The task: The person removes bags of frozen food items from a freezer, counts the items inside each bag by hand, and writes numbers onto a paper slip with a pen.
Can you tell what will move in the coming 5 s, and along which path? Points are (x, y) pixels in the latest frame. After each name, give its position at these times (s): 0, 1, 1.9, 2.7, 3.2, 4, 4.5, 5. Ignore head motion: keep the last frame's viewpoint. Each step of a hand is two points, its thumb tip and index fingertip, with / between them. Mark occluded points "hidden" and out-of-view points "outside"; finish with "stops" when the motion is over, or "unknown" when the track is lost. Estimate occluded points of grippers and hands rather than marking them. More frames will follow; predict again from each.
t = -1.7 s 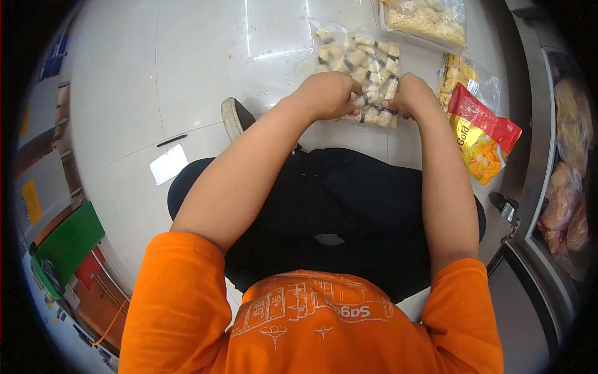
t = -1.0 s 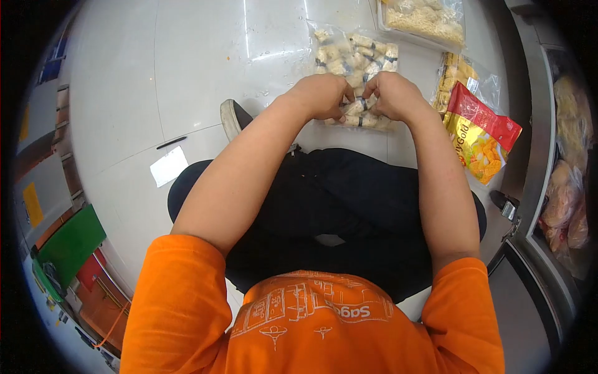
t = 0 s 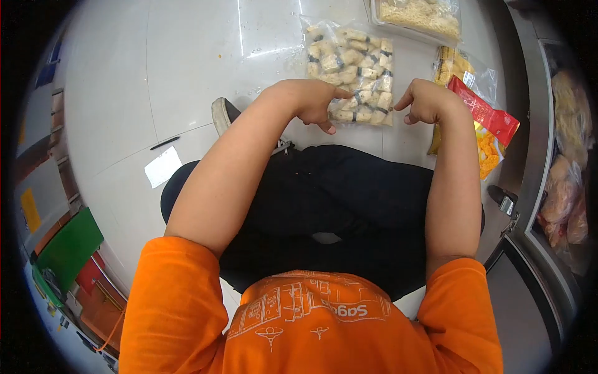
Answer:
left hand: (328, 133)/(345, 96) (314, 141)/(331, 100) (305, 131)/(322, 99) (305, 123)/(312, 96) (308, 118)/(316, 90) (308, 116)/(315, 88) (309, 117)/(315, 88) (322, 114)/(333, 87)
right hand: (411, 123)/(399, 107) (384, 107)/(352, 91) (384, 115)/(347, 95) (414, 100)/(392, 82) (423, 100)/(396, 86) (407, 119)/(389, 101) (397, 101)/(366, 87) (392, 102)/(361, 88)

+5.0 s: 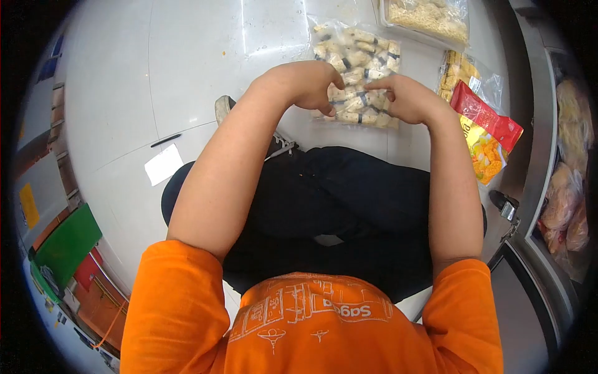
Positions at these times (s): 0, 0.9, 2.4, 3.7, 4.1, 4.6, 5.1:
left hand: (328, 116)/(340, 88) (316, 110)/(340, 94) (326, 106)/(344, 85) (343, 115)/(356, 77) (343, 118)/(358, 77) stops
right hand: (398, 105)/(368, 90) (414, 90)/(397, 63) (414, 96)/(396, 85) (417, 98)/(395, 88) (413, 101)/(387, 90) (408, 105)/(383, 91) (419, 92)/(404, 80)

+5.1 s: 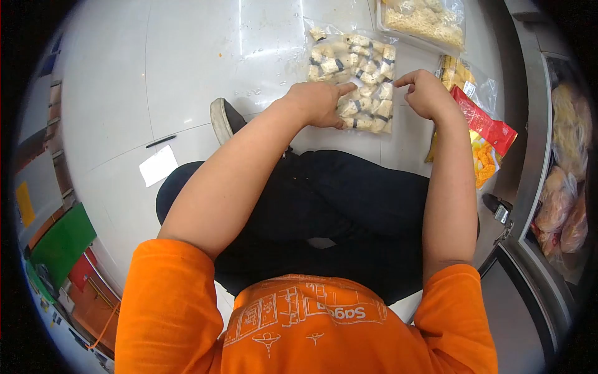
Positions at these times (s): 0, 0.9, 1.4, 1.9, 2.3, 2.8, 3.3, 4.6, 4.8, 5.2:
left hand: (340, 126)/(351, 86) (343, 132)/(353, 86) (329, 112)/(334, 82) (322, 106)/(328, 78) (317, 116)/(328, 87) (318, 91)/(332, 60) (327, 100)/(339, 66) (335, 109)/(347, 73) (338, 110)/(348, 73) (340, 113)/(348, 75)
right hand: (413, 97)/(399, 84) (394, 108)/(367, 91) (383, 92)/(369, 73) (382, 100)/(365, 82) (383, 100)/(362, 83) (406, 84)/(387, 64) (408, 84)/(390, 67) (381, 61)/(395, 50) (381, 64)/(396, 49) (380, 69)/(400, 47)

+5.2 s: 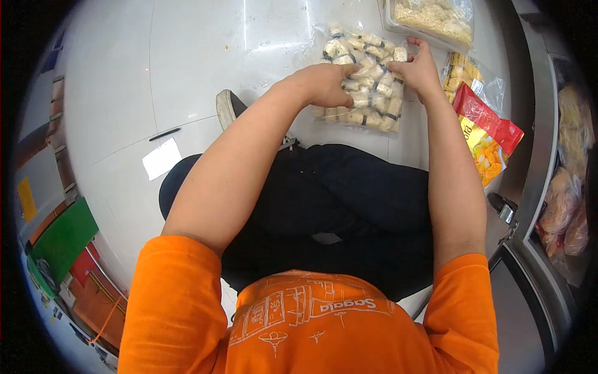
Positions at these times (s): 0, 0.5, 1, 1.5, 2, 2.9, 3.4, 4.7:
left hand: (349, 106)/(357, 69) (350, 106)/(356, 68) (350, 106)/(356, 69) (349, 110)/(357, 69) (348, 119)/(355, 68) (351, 130)/(344, 64) (350, 119)/(341, 59) (352, 112)/(335, 52)
right hand: (389, 64)/(409, 42) (396, 58)/(416, 46) (398, 56)/(414, 46) (391, 60)/(415, 42) (376, 61)/(417, 45) (377, 63)/(413, 42) (377, 63)/(412, 42) (380, 62)/(390, 42)

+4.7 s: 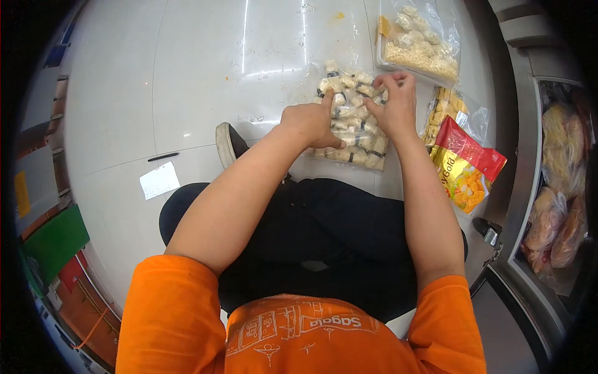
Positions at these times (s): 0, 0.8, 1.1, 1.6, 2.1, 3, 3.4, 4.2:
clear bag of seaweed-banded frozen rolls: (350, 116) (349, 117) (348, 117) (347, 120) (356, 118) (378, 158) (402, 157) (329, 272)
left hand: (340, 150)/(327, 90) (342, 148)/(325, 91) (335, 109)/(318, 83) (330, 94)/(303, 57) (328, 86)/(324, 56) (331, 133)/(334, 118) (269, 129)/(259, 89) (338, 303)/(278, 250)
right hand: (368, 100)/(379, 81) (371, 107)/(372, 83) (372, 107)/(371, 85) (378, 104)/(371, 97) (410, 109)/(406, 104) (430, 175)/(431, 164) (451, 155)/(456, 148) (356, 371)/(375, 341)

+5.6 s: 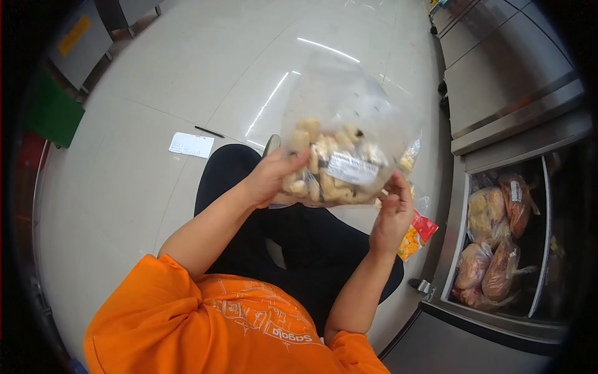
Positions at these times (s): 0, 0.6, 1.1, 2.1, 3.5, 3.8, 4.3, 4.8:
clear bag of seaweed-banded frozen rolls: (344, 145) (382, 196) (379, 207) hidden hidden hidden hidden hidden
black pen: (209, 132) (209, 132) (209, 132) (210, 115) (203, 135) stops
left hand: (307, 149)/(325, 142) (307, 166)/(300, 128) (196, 169)/(195, 151) (181, 160)/(178, 154) stops
right hand: (389, 193)/(391, 169) (393, 201)/(390, 201) (387, 251)/(400, 254) (201, 132)/(201, 127) (190, 146)/(192, 140) stops

